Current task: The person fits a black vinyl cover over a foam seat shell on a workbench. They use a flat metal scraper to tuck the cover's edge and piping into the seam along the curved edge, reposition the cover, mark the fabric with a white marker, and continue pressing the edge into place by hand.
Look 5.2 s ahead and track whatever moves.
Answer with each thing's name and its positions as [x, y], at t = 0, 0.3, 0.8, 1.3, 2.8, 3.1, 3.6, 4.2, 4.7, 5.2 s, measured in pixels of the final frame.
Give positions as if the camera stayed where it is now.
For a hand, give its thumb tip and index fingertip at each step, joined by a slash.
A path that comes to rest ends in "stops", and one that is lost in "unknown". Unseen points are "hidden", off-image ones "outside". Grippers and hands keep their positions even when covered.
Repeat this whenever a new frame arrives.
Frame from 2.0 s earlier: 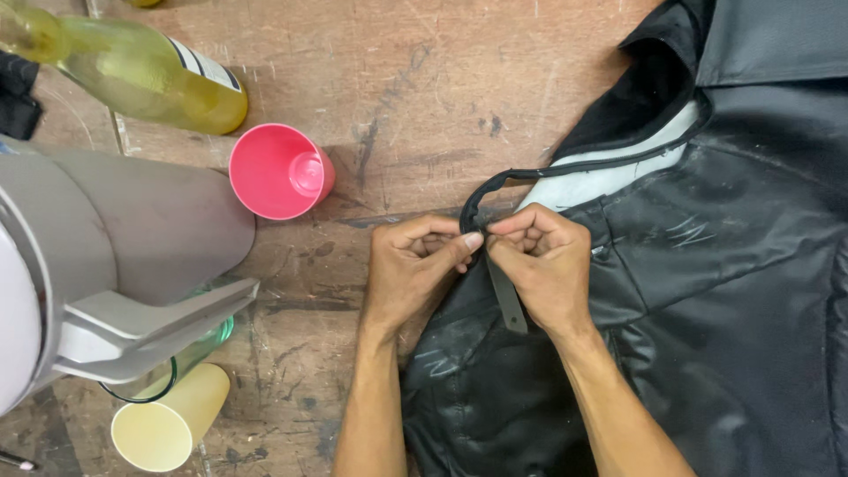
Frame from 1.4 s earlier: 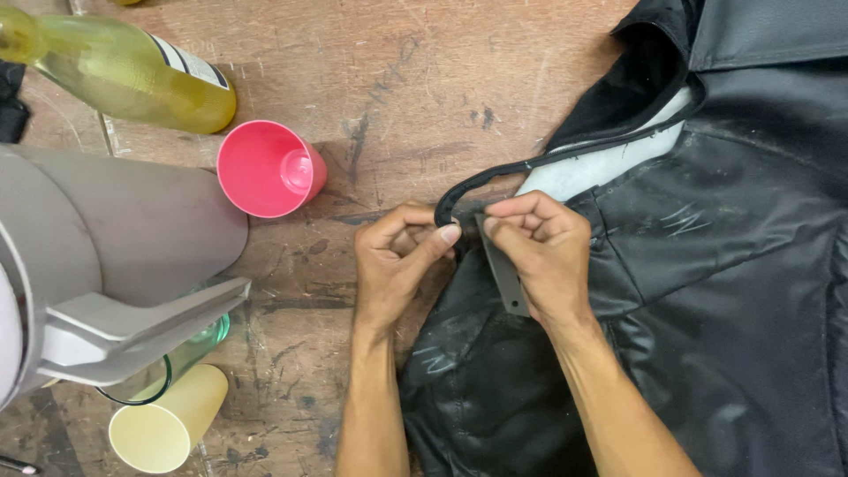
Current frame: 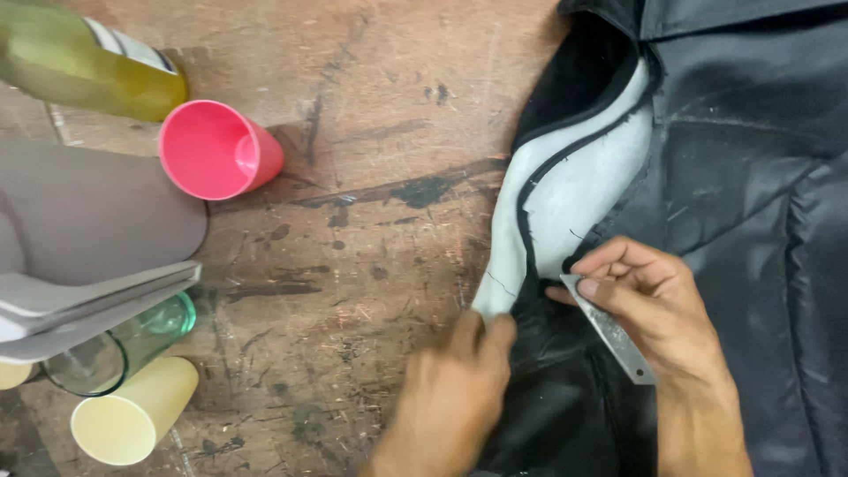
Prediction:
black leather jacket-like cover with white lining: [716, 245] [714, 251] [716, 251] [718, 232] [689, 260] [690, 258] [692, 267] stops
flat metal blade: [608, 331] [619, 337] [699, 312] [697, 297] [528, 314] [526, 323] [518, 325] [522, 329] [515, 337] [548, 330]
left hand: [493, 358]/[496, 319] [480, 376]/[464, 335] [492, 474]/[498, 425] outside/[467, 459] [488, 292]/[481, 296] [488, 288]/[482, 308] [481, 298]/[471, 311] [481, 318]/[474, 327] [456, 325]/[449, 331] [489, 349]/[478, 312]
right hand: [587, 281]/[578, 271] [599, 287]/[592, 276] [688, 260]/[678, 258] [700, 255]/[699, 253] [513, 272]/[513, 264] [504, 281]/[506, 269] [502, 281]/[504, 264] [496, 287]/[501, 265] [491, 294]/[498, 267] [523, 289]/[525, 269]

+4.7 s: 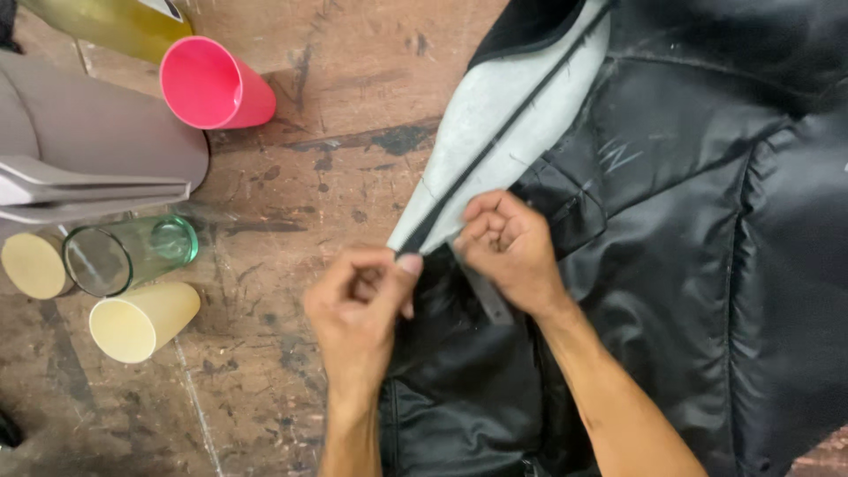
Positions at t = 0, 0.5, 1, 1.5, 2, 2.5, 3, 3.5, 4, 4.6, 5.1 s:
black leather jacket-like cover with white lining: [649, 219] [649, 217] [639, 216] [638, 222] [632, 222] stops
flat metal blade: [482, 285] [512, 279] [463, 288] [452, 298] [443, 297] [440, 301] [429, 310] [425, 311] [419, 310] [430, 295] [493, 321]
left hand: [417, 260]/[410, 266] [449, 287]/[442, 253] [419, 259]/[408, 254] [417, 263]/[412, 261] [384, 265]/[382, 254] [389, 274]/[380, 263] [385, 287]/[379, 276] [380, 292]/[372, 281] [361, 292]/[350, 284] [354, 283]/[340, 270] [427, 323]/[415, 309]
right hand: [462, 243]/[471, 218] [491, 238]/[494, 219] [447, 245]/[460, 234] [429, 254]/[440, 245] [424, 255]/[434, 238] [422, 261]/[432, 240] [409, 267]/[416, 247] [404, 267]/[414, 245] [402, 270]/[414, 248] [416, 259]/[429, 242] [475, 275]/[482, 249]

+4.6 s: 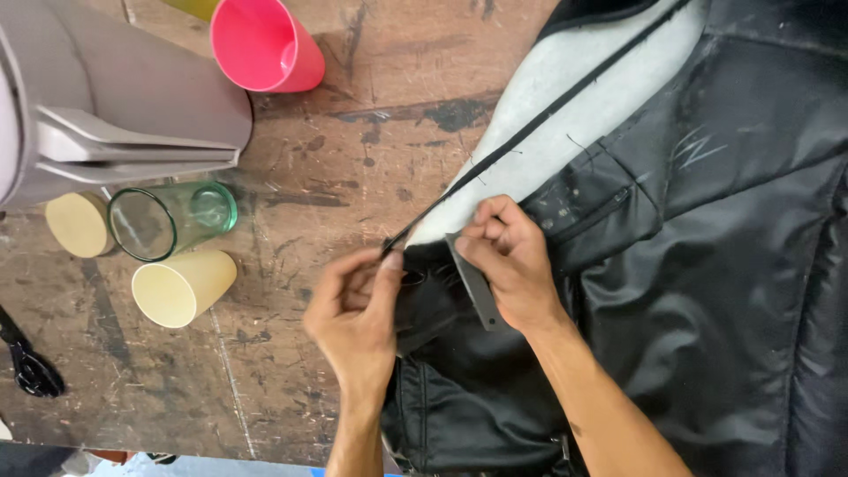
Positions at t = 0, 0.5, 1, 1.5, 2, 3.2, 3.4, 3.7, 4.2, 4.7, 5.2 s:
black leather jacket-like cover with white lining: [705, 215] [717, 216] [725, 215] [723, 219] [713, 217] [710, 224] [711, 222] [711, 221] [706, 226] [717, 222] [708, 227]
flat metal blade: [474, 282] [541, 314] [550, 317] [478, 313] [475, 313] [463, 320] [463, 321] [466, 319] [456, 324] [472, 315] [638, 336]
left hand: [399, 264]/[385, 250] [472, 311]/[459, 295] [449, 294]/[435, 284] [433, 283]/[423, 281] [429, 287]/[418, 285] [425, 284]/[412, 273] [426, 288]/[413, 276] [423, 289]/[409, 276] [412, 293]/[399, 279] [427, 306]/[408, 277] [383, 273]/[372, 261]
right hand: [461, 243]/[477, 226] [526, 264]/[535, 237] [532, 267]/[537, 240] [465, 271]/[472, 239] [460, 271]/[466, 253] [445, 277]/[451, 264] [444, 279]/[449, 267] [447, 278]/[451, 265] [443, 280]/[447, 267] [460, 276]/[470, 253] [648, 295]/[671, 270]

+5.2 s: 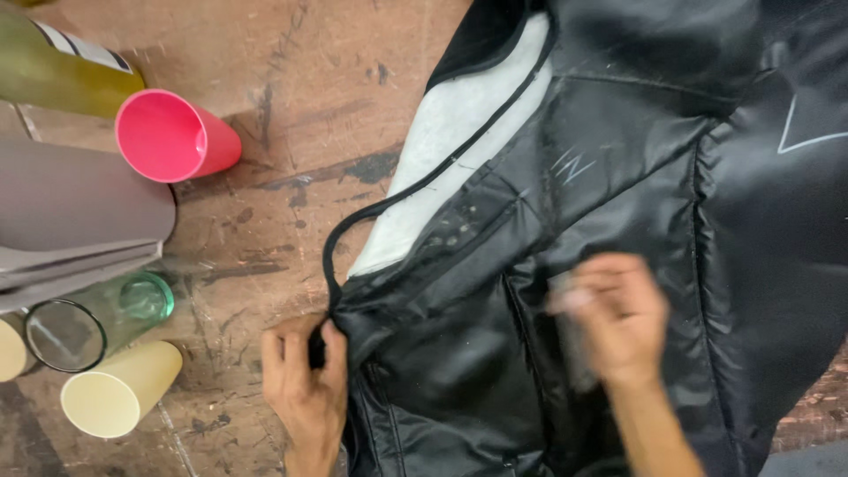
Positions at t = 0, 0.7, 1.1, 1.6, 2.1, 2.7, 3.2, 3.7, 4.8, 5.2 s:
black leather jacket-like cover with white lining: [596, 232] [614, 239] [610, 259] stops
flat metal blade: [572, 334] [624, 272] [618, 257] [626, 251] [647, 243] [634, 250] stops
left hand: [332, 327]/[318, 319] [313, 309]/[297, 296] [289, 412]/[280, 410] [293, 418]/[283, 422] [294, 420]/[282, 428] unknown
right hand: [572, 296]/[585, 271] [643, 246]/[649, 225] [636, 230]/[632, 213] [638, 217]/[635, 199] [651, 208]/[643, 192] [646, 210]/[637, 195] stops

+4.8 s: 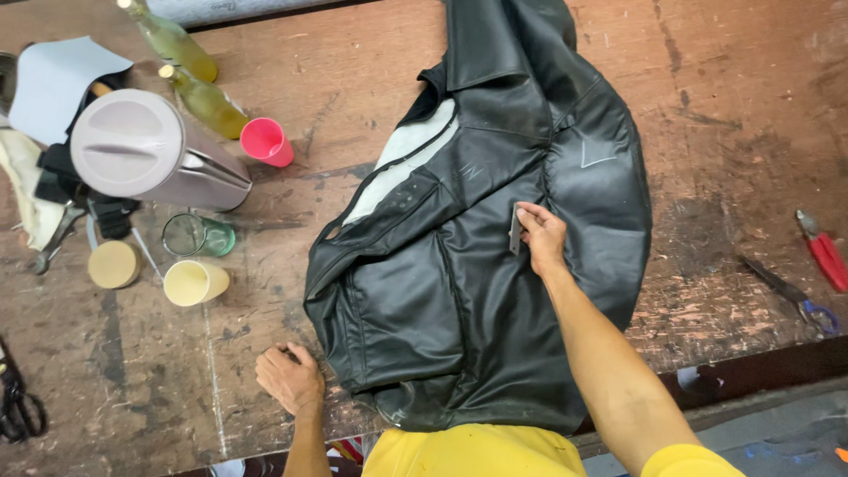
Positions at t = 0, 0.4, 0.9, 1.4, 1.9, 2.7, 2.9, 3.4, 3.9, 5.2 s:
flat metal blade: [514, 229] [514, 229] [515, 229] [515, 229] [515, 228] [516, 228] [516, 230] [517, 228] [517, 228] [481, 302]
left hand: [293, 345]/[283, 350] [291, 344]/[282, 349] [290, 343]/[282, 350] [293, 343]/[285, 349] [294, 344]/[285, 349] [294, 344]/[286, 349] [294, 344]/[286, 350] [294, 343]/[286, 347] [294, 339]/[286, 343] [387, 372]/[386, 360]
right hand: [517, 204]/[514, 197] [516, 204]/[513, 195] [517, 203]/[513, 195] [517, 204]/[513, 197] [518, 204]/[514, 197] [519, 204]/[515, 198] [518, 205]/[515, 198] [518, 203]/[515, 196] [515, 201]/[512, 194] [456, 295]/[461, 284]

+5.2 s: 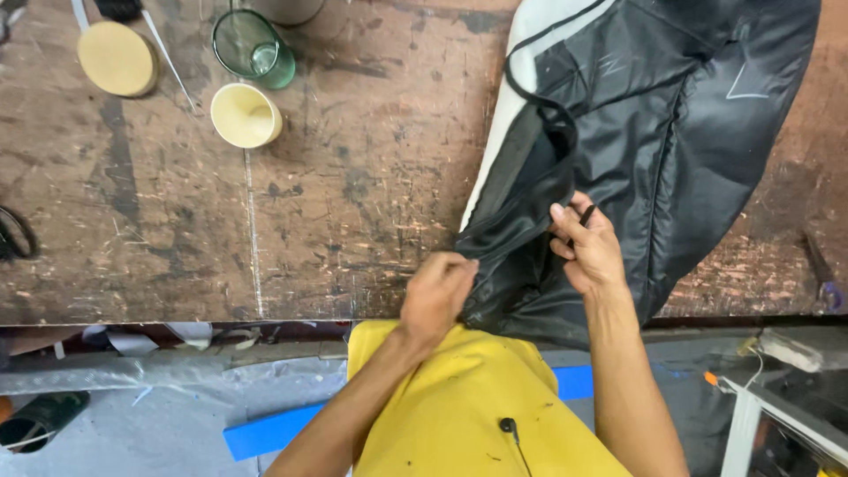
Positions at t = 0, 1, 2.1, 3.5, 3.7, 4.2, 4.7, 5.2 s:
black leather jacket-like cover with white lining: [636, 126] [639, 126] [633, 130] [572, 121] [580, 115] [581, 102] [623, 114] [647, 123]
flat metal blade: [580, 223] [576, 233] [565, 237] [576, 235] [595, 240] [737, 205] [782, 195] [782, 195]
left hand: [475, 276]/[477, 264] [464, 296]/[475, 271] [460, 293]/[464, 287] [533, 25]/[528, 13] [537, 32]/[531, 19] [529, 18]/[516, 16] [556, 48]/[544, 44] [580, 47]/[578, 39]
right hand: [554, 209]/[559, 197] [553, 219]/[556, 198] [539, 224]/[542, 204] [550, 233]/[578, 224] [586, 240]/[590, 225] [735, 201]/[742, 190] [815, 184]/[826, 174] outside

